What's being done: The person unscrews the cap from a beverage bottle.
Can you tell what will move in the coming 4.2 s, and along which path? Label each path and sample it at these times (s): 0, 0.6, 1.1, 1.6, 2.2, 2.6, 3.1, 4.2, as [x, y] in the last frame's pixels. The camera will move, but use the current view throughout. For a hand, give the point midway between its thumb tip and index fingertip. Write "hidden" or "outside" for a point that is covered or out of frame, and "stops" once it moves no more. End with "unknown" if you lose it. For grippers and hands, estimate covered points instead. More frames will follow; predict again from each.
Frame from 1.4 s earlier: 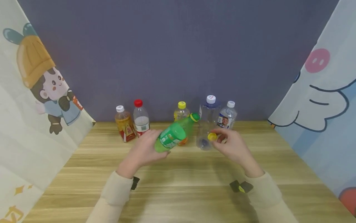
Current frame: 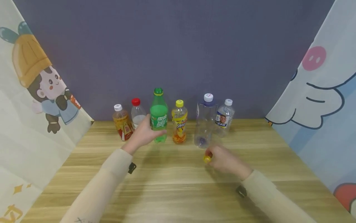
yellow bottle cap: [207, 159] [203, 166] [202, 170] stops
left hand: [163, 125] [163, 120] [165, 125] [164, 126] [163, 128] [164, 130] [164, 139] [138, 115]
right hand: [209, 163] [207, 170] [206, 174] stops

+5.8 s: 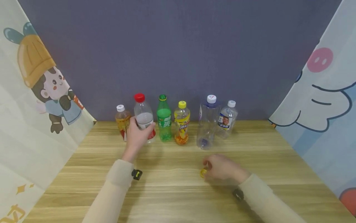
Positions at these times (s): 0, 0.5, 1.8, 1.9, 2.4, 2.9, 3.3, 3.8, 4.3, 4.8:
clear water bottle with red and white label: [145, 120] [149, 121] [165, 124] [166, 125] [171, 127] [177, 131] [180, 134] [180, 135] stops
red bottle cap: [140, 97] [151, 100] [182, 109] [184, 110] [191, 115] [201, 125] [206, 130] stops
left hand: [147, 120] [151, 123] [165, 127] [167, 128] [169, 130] [174, 134] [178, 137] stops
right hand: [207, 173] [207, 156] [214, 129] [214, 129] [211, 129] [211, 129] [213, 132] [210, 134] [209, 134] [208, 133]

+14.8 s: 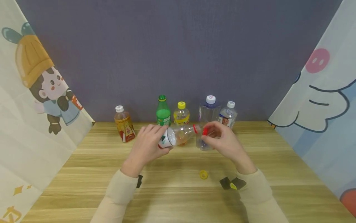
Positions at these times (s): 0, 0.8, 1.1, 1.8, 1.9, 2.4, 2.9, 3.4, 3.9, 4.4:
clear water bottle with red and white label: [172, 136] [162, 130] [153, 128] [146, 124] [144, 123] stops
red bottle cap: [205, 132] [198, 151] [195, 158] [192, 168] [192, 170] [190, 175] [188, 178] [188, 179] stops
left hand: [170, 139] [162, 134] [155, 132] [147, 127] [146, 126] [144, 121] [145, 122] [145, 124] stops
right hand: [205, 135] [200, 154] [195, 159] [194, 172] [193, 174] [191, 180] [191, 183] [191, 185] [190, 187] [189, 187]

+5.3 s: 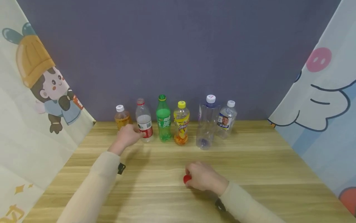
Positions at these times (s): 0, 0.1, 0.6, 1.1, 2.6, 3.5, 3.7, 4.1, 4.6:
amber tea bottle with white cap: [123, 121] [123, 121] [123, 121] [123, 121] [122, 125] [118, 122] [119, 121] [129, 121] [143, 121]
left hand: [142, 135] [138, 135] [122, 127] [120, 123] [122, 125] [117, 121] [120, 120] [130, 120] [146, 121]
right hand: [189, 184] [190, 184] [190, 184] [190, 185] [190, 185] [191, 184] [191, 184] [190, 178] [191, 162]

